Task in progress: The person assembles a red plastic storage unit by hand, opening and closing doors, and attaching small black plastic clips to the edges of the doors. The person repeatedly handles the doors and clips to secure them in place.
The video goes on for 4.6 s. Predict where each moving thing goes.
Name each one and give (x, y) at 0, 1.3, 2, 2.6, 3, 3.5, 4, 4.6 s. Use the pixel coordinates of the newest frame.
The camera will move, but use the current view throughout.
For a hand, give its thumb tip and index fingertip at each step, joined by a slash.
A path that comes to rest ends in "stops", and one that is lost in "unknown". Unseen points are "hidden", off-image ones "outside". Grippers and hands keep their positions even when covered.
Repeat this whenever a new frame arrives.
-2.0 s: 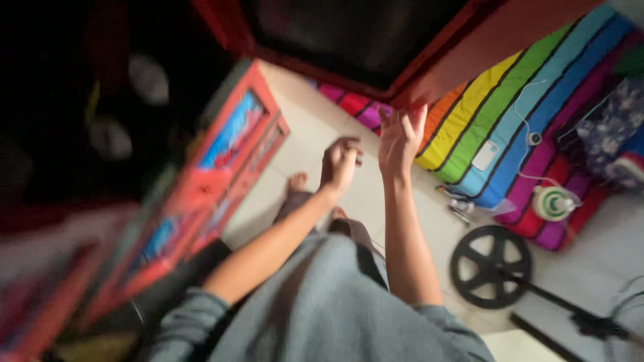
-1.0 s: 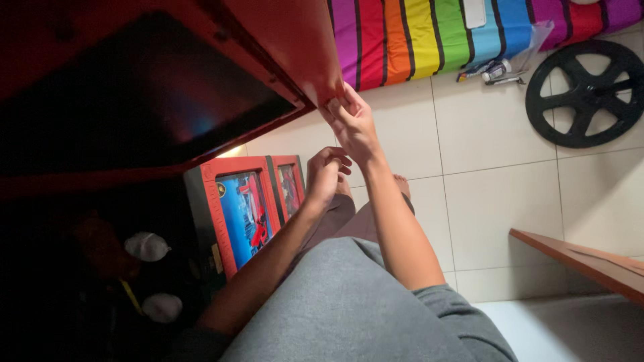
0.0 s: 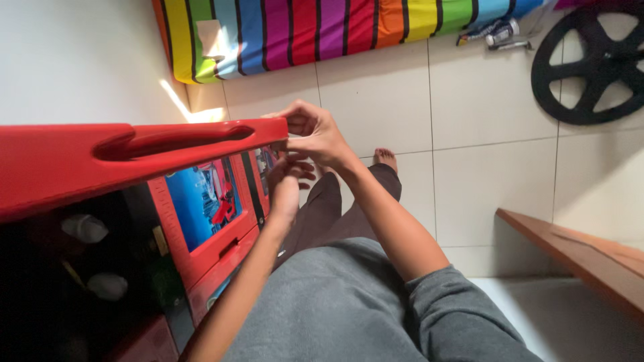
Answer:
red door with pink car picture: (131, 156) (90, 229) (90, 229) (90, 229) (90, 229) (90, 229) (90, 229) (116, 193)
small black plastic clip: hidden (283, 144) (241, 234) (193, 316) (206, 259) (257, 190) (252, 201) (243, 201)
left hand: (299, 166)/(306, 158) (266, 171)/(269, 159) (244, 258)/(223, 236) (198, 304)/(190, 294) (196, 278)/(206, 251) (251, 200)/(257, 180) (236, 206)/(248, 186) (224, 217)/(239, 190)
right hand: (278, 141)/(278, 120) (292, 156)/(290, 138) (261, 240)/(244, 217) (205, 330)/(172, 326) (223, 270)/(217, 249) (264, 203)/(265, 188) (260, 206)/(259, 190) (259, 204)/(257, 190)

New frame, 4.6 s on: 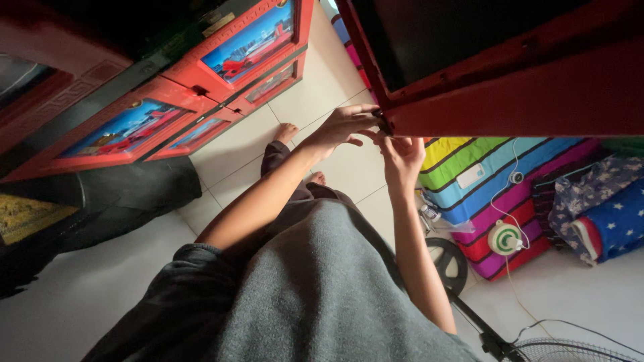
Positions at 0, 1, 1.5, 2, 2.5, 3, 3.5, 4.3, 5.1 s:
red door with pink car picture: (493, 60) (453, 50) (455, 45) (444, 39) (381, 1) outside outside stops
red door with blue picture and car badge: (250, 42) (250, 42) (250, 42) (250, 42) (250, 42) (250, 42) (293, 33) (363, 62) (394, 73)
small black plastic clip: (383, 123) (384, 109) (388, 106) (386, 105) hidden hidden hidden hidden hidden
left hand: (377, 118)/(384, 111) (379, 102)/(385, 101) (383, 101)/(386, 96) (370, 75)/(385, 101) (268, 113)/(283, 119) (196, 139)/(200, 139) (248, 76)/(218, 57) (350, 157)/(367, 141) (479, 87)/(463, 87)
right hand: (383, 136)/(394, 127) (382, 122)/(389, 112) (386, 118)/(394, 106) (421, 110)/(399, 103) (312, 133)/(301, 129) outside (209, 94)/(205, 53) (409, 123)/(403, 120) (371, 102)/(379, 92)

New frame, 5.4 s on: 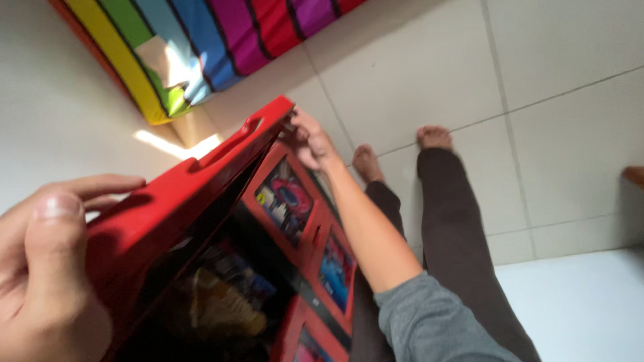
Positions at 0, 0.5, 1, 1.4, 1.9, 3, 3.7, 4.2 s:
red door with blue picture and car badge: (181, 201) (119, 205) (123, 185) (111, 195) (127, 203) (260, 36) stops
red door with blue car picture: (307, 342) (307, 342) hidden hidden hidden outside outside outside
small black plastic clip: hidden hidden (309, 93) (307, 92) (335, 89) (155, 254) outside hidden
left hand: (61, 212)/(125, 197) (311, 102)/(292, 64) (288, 103)/(283, 103) (290, 101)/(287, 99) (270, 114)/(270, 109) (227, 326)/(229, 325) (257, 297)/(264, 297) outside
right hand: (294, 119)/(282, 101) (288, 102)/(283, 74) (300, 102)/(288, 70) (295, 105)/(279, 78) (333, 92)/(321, 80) (165, 262)/(144, 249) outside outside

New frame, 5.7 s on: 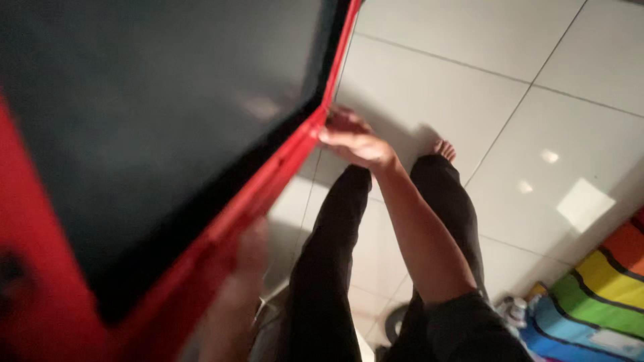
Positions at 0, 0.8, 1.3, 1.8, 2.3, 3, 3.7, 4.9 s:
red door with blue car picture: (161, 151) (172, 129) (238, 155) (238, 155) (238, 155) (238, 155) (238, 155) (241, 274)
small black plastic clip: hidden (439, 258) (542, 265) outside hidden hidden hidden hidden
left hand: (266, 231)/(255, 219) (294, 257)/(281, 232) (338, 297)/(343, 283) outside outside outside (408, 331)/(402, 306) outside
right hand: (324, 133)/(314, 113) (442, 273)/(461, 223) (509, 282)/(577, 254) outside unknown

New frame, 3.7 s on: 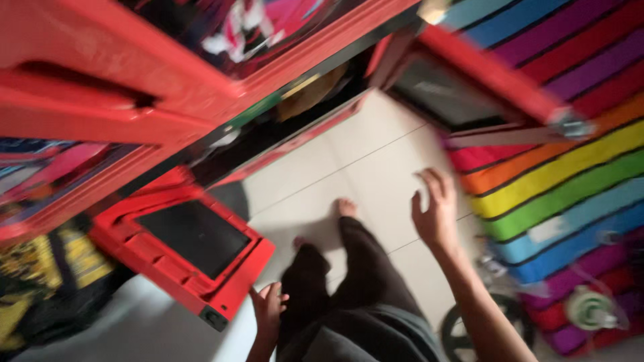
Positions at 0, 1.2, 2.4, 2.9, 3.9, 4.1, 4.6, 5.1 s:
red door with blue picture and car badge: (458, 88) (320, 202) (269, 155) (280, 150) (289, 137) stops
red door with blue car picture: (186, 241) (150, 263) (142, 254) (159, 250) (186, 214) (225, 197) stops
left hand: (277, 279)/(274, 278) (201, 261)/(209, 243) (247, 205)/(248, 197) (245, 203)/(244, 203) (242, 184)/(238, 175) (258, 184)/(262, 175) (267, 175)/(275, 163) (296, 192)/(301, 191)
right hand: (419, 194)/(418, 174) (322, 223)/(296, 203) (259, 197)/(261, 186) (263, 201)/(262, 190) (268, 205)/(265, 199) stops

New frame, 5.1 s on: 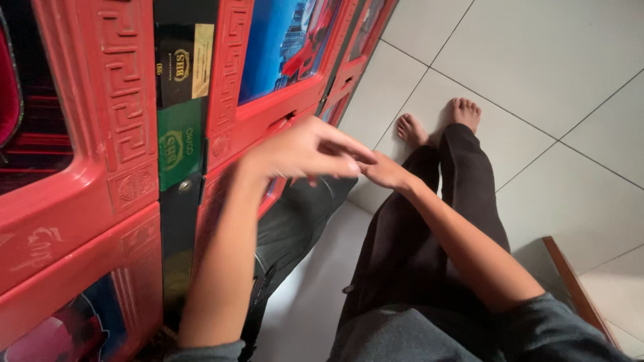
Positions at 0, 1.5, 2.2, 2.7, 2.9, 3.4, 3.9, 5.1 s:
red door with blue picture and car badge: (277, 60) (277, 60) (539, 50) (454, 80) (455, 81) (446, 91) (441, 90) (444, 78)
small black plastic clip: (268, 236) (268, 236) outside (560, 152) (557, 149) (553, 154) (547, 156) outside
left hand: (351, 171)/(368, 158) (494, 226)/(507, 220) (523, 217)/(521, 201) (540, 184)/(539, 146) (528, 184)/(542, 149) (519, 199)/(541, 147) (501, 193)/(531, 149) (486, 184)/(504, 150)
right hand: (352, 164)/(345, 154) (609, 143)/outside (629, 133)/outside (552, 166)/(572, 116) (547, 167)/(566, 116) (546, 169)/(552, 119) (537, 177)/(547, 126) outside/(641, 93)

